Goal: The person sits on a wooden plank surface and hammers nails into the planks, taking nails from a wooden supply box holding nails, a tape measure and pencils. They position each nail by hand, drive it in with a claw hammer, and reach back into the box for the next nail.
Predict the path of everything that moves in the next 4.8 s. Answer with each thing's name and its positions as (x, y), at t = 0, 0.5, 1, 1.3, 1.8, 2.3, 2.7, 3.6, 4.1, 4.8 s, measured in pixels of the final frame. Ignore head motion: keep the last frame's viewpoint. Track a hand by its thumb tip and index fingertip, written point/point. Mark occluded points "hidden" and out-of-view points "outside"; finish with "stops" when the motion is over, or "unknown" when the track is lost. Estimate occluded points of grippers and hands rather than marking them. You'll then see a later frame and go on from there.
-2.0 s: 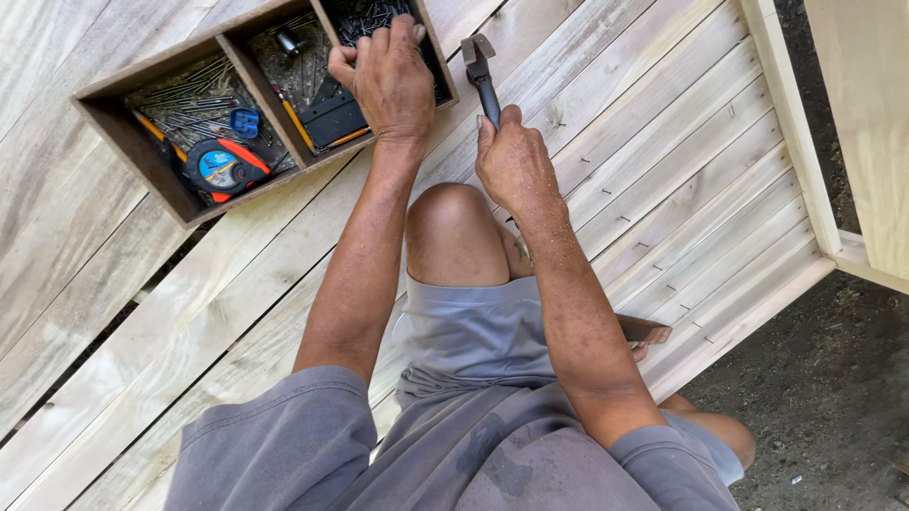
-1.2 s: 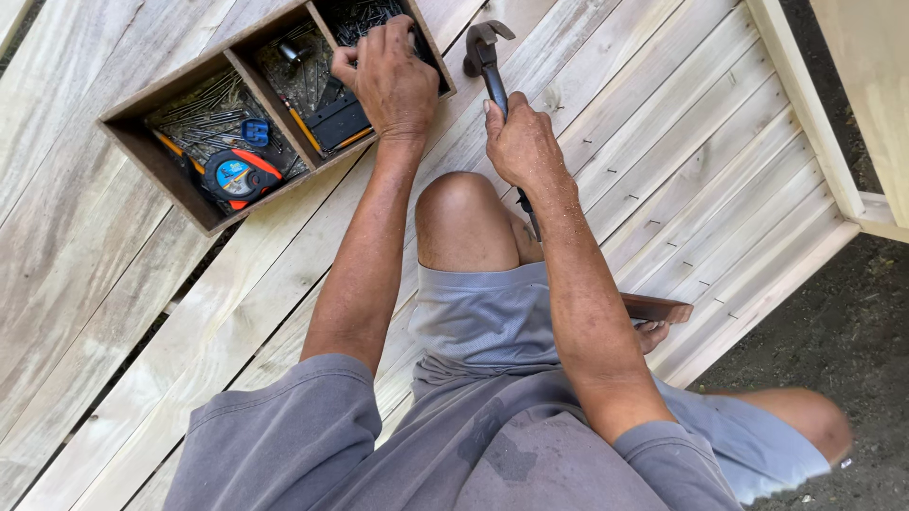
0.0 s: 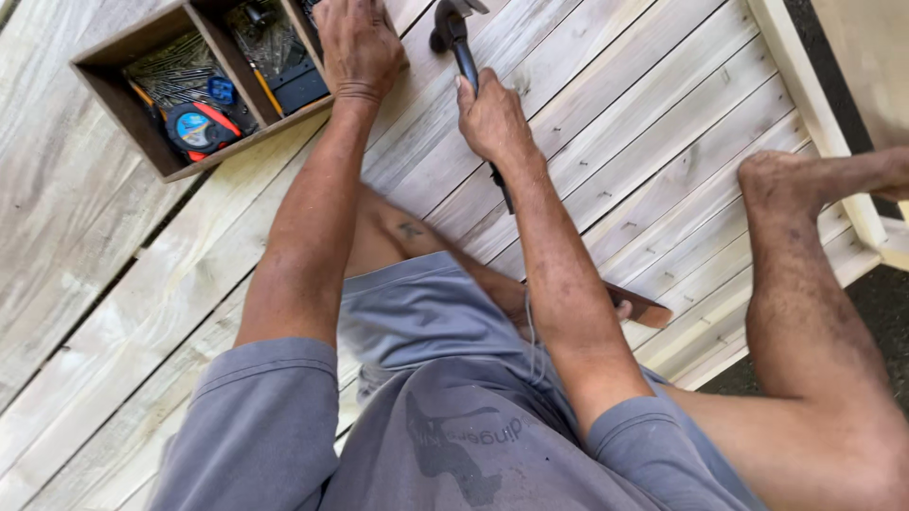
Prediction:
claw hammer with black handle: (472, 80) (532, 103) (572, 105) (552, 115) (551, 111) (551, 110) (553, 100) (536, 106) (504, 88) (466, 76)
small steel nail: hidden (455, 44) (487, 62) (492, 66) (492, 66) (494, 66) (495, 69) hidden hidden hidden
right hand: (459, 78)/(476, 91) (525, 111)/(533, 125) (561, 112)/(570, 128) (544, 119)/(553, 137) (543, 120)/(548, 143) (542, 121)/(548, 143) (558, 107)/(554, 129) (538, 111)/(546, 123) (505, 100)/(512, 119) (460, 81)/(477, 106)

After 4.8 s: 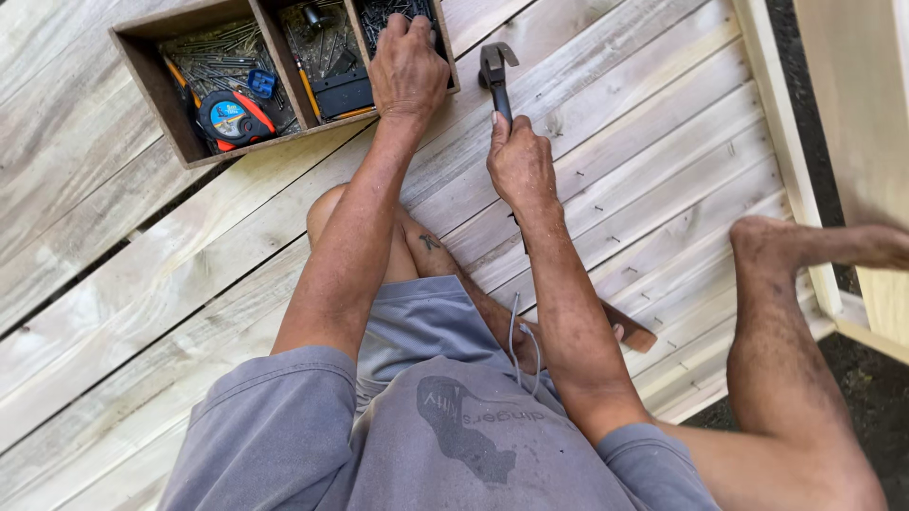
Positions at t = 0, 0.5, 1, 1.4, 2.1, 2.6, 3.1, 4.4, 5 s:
claw hammer with black handle: (503, 114) (587, 131) (642, 105) (615, 46) (587, 81) (597, 83) (577, 103) (552, 45) (516, 50)
small steel nail: hidden hidden hidden (518, 59) (497, 74) (507, 72) hidden (513, 54) (513, 54)
right hand: (498, 118)/(507, 142) (591, 137)/(594, 160) (514, 201)/(557, 201) (617, 43)/(637, 66) (585, 83)/(595, 105) (592, 92)/(601, 97) (573, 111)/(583, 119) (548, 50)/(563, 61) (512, 57)/(529, 74)

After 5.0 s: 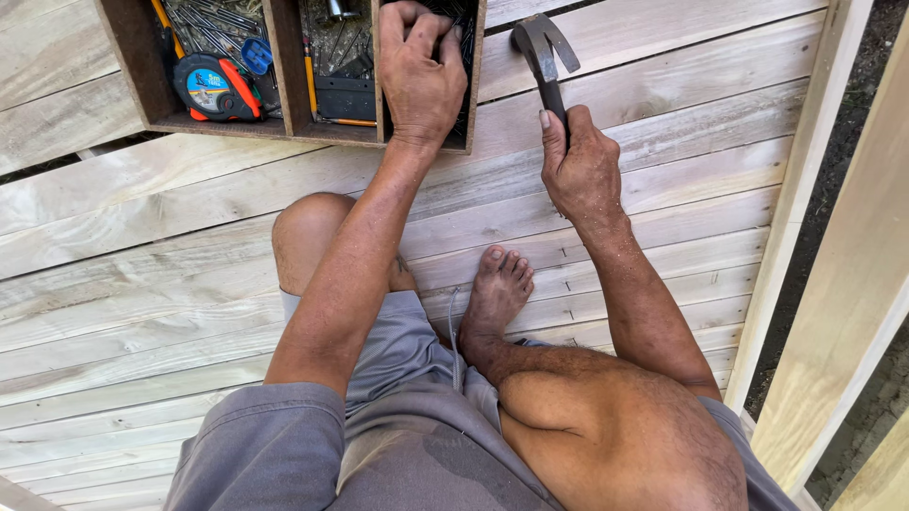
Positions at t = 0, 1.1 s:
claw hammer with black handle: (554, 106) (584, 151)
right hand: (546, 115)/(558, 135) (563, 156)/(583, 162)

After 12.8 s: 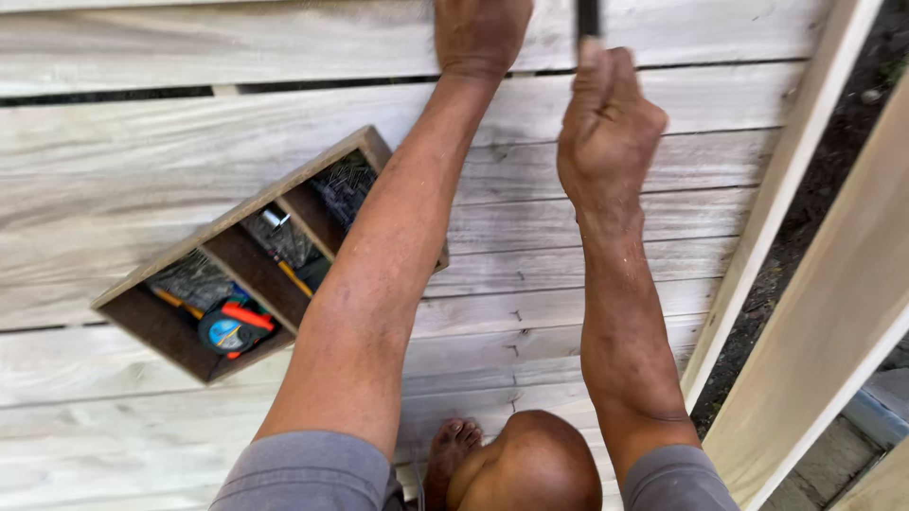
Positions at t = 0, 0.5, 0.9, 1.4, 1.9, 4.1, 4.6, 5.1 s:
claw hammer with black handle: (588, 31) (566, 37) (548, 130) (534, 186) (534, 193) (579, 117) (566, 104) (547, 172)
right hand: (589, 53)/(574, 88) (570, 61)/(563, 95) (538, 140)/(536, 157) (529, 200)/(530, 218) (528, 205)/(532, 217) (583, 122)/(569, 153) (576, 123)/(565, 153) (541, 181)/(538, 198)

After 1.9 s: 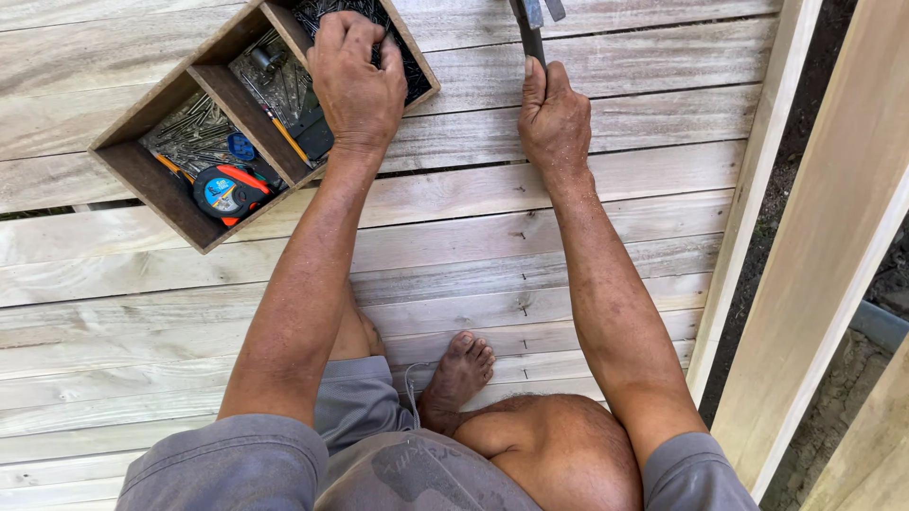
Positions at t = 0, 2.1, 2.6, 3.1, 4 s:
claw hammer with black handle: (535, 57) outside outside (548, 28) (549, 9)
right hand: (530, 66)/(536, 92) outside outside (541, 34)/(541, 68) (545, 25)/(540, 57)

